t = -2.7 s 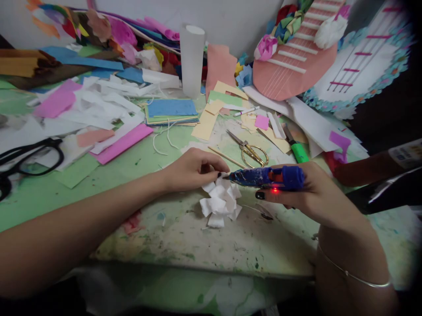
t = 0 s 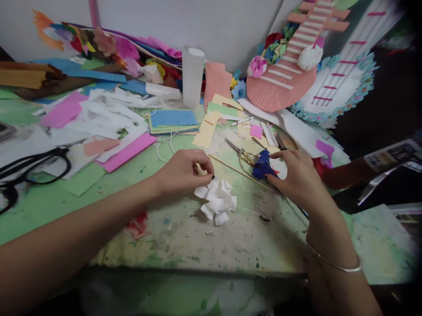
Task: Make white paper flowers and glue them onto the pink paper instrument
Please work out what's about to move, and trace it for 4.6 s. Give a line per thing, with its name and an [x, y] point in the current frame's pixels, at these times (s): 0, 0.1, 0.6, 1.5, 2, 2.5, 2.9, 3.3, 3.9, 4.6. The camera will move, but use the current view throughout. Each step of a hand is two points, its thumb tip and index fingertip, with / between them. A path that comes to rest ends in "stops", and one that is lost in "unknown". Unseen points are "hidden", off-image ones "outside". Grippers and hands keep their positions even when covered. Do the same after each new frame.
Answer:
white paper flower: [216, 201] [217, 200] [214, 199] [217, 198] [215, 196] [219, 196] [221, 198] [223, 202] stops
left hand: [209, 177]/[211, 179] [209, 177]/[211, 179] [207, 179]/[209, 182] [210, 188]/[213, 193] [207, 191]/[220, 185] [215, 192]/[218, 185] [215, 186]/[218, 188] [217, 185]/[219, 187] [216, 192]/[220, 188] [218, 190]/[226, 187]
right hand: [266, 173]/[268, 161] [256, 178]/[255, 168] [220, 218]/[216, 195] [224, 210]/[224, 198] [223, 214]/[225, 191] [244, 182]/[237, 184] [241, 183]/[234, 186] [230, 189]/[226, 183] [227, 189]/[224, 188] [236, 193]/[234, 187]

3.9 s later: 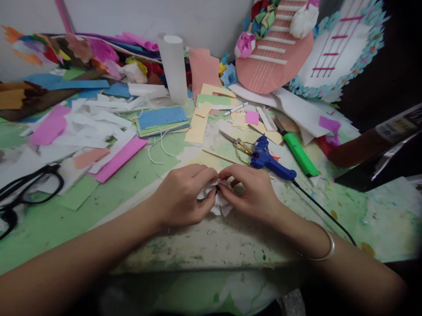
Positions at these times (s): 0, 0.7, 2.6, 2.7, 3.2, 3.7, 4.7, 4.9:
white paper flower: [220, 197] [222, 196] [225, 176] [224, 172] [215, 165] stops
left hand: [212, 189]/[215, 184] [213, 187]/[221, 182] [206, 180]/[195, 135] [205, 157]/[206, 141] [209, 160]/[213, 150] [215, 158]/[211, 150] [224, 177]/[221, 151] [225, 175]/[221, 156]
right hand: [223, 184]/[219, 184] [232, 187]/[231, 181] [250, 174]/[241, 178] [247, 169]/[240, 172] [247, 163]/[242, 153] [230, 174]/[227, 160] [227, 173]/[225, 154] [227, 172]/[224, 157]

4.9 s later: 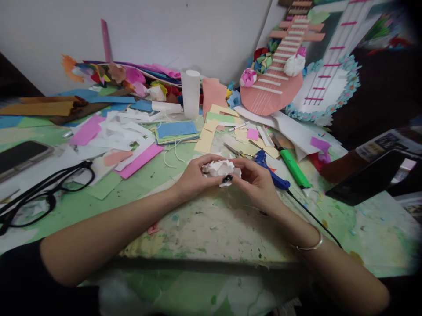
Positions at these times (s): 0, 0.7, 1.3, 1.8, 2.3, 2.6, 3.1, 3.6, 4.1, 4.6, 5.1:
white paper flower: [222, 170] [225, 171] [206, 143] [210, 148] [198, 136] [201, 140] [205, 143] [208, 147] [206, 146] stops
left hand: [229, 179]/[226, 163] [224, 182]/[225, 162] [209, 154]/[205, 137] [211, 166]/[213, 141] [200, 149]/[192, 128] [203, 153]/[196, 131] [205, 154]/[199, 136] [207, 153]/[202, 140] [207, 151]/[204, 144] [204, 146]/[201, 142] [200, 138]/[199, 137]
right hand: [230, 177]/[229, 164] [239, 164]/[237, 160] [249, 175]/[246, 179] [243, 178]/[241, 181] [250, 175]/[246, 176] [247, 175]/[242, 174] [245, 176]/[240, 174] [239, 177]/[234, 176] [238, 179]/[233, 176] stops

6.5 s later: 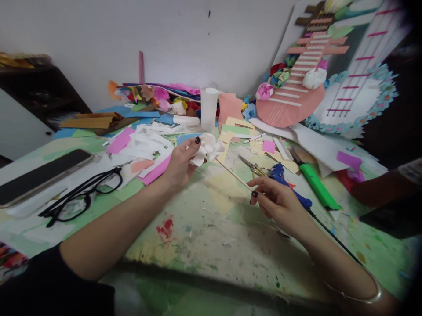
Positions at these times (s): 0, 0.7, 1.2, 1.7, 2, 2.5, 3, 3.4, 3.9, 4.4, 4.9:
white paper flower: [208, 148] [218, 160] [223, 175] [224, 171] [222, 167] [225, 173] [238, 194] [236, 196] stops
thin wooden stick: [243, 183] [268, 156] [254, 168] [255, 178] [254, 177] [261, 162] [247, 168] [241, 176] [243, 168] [235, 173] [250, 164]
left hand: [205, 139]/[204, 141] [221, 172]/[222, 156] [225, 182]/[228, 170] [227, 185]/[224, 159] [226, 181]/[219, 152] [226, 188]/[230, 158] [239, 203]/[242, 182] [240, 203]/[243, 183] [245, 202]/[246, 186] [246, 199]/[245, 188] [242, 184]/[239, 182]
right hand: [256, 194]/[248, 189] [268, 179]/[268, 185] [261, 181]/[257, 186] [265, 187]/[256, 185] [269, 188]/[257, 185] [259, 186]/[258, 179] [259, 187]/[252, 188] [255, 192]/[245, 189] [245, 196]/[245, 189] [248, 197]/[245, 191] [249, 189]/[247, 184]

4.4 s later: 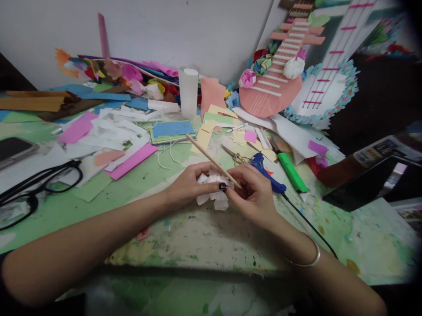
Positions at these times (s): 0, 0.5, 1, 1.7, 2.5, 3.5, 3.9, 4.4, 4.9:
white paper flower: [214, 190] [216, 187] [214, 184] [213, 182] [212, 181] [205, 175] stops
blue hot glue gun: [262, 166] [262, 166] [262, 166] [262, 166] [259, 168] [264, 175] [255, 170] [254, 174] [249, 178]
thin wooden stick: [215, 162] [230, 152] [225, 150] [225, 168] [229, 174] stops
left hand: [226, 187]/[225, 177] [222, 174]/[220, 172] [222, 176]/[223, 169] [216, 177]/[219, 168] [217, 177]/[218, 164] [208, 169]/[211, 163] stops
right hand: [228, 186]/[224, 180] [229, 178]/[227, 173] [230, 179]/[226, 175] [240, 176]/[230, 170] [254, 174]/[266, 163] [252, 191]/[256, 187] [252, 182]/[265, 162] [251, 188]/[261, 172] [246, 191]/[252, 176]

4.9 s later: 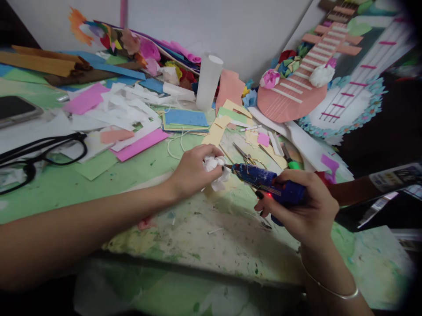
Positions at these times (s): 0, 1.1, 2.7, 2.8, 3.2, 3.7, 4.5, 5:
white paper flower: [217, 172] [219, 174] [219, 174] [220, 174] [221, 175] [224, 180] [227, 191] [227, 192]
blue hot glue gun: [270, 183] [271, 185] hidden [298, 179] [297, 161] [260, 169] [266, 167] [266, 167]
left hand: [220, 165]/[223, 161] [221, 168]/[225, 164] [220, 167]/[225, 162] [221, 167]/[224, 163] [222, 168]/[223, 164] [225, 173]/[227, 167] [229, 186]/[235, 179] [232, 187]/[237, 181]

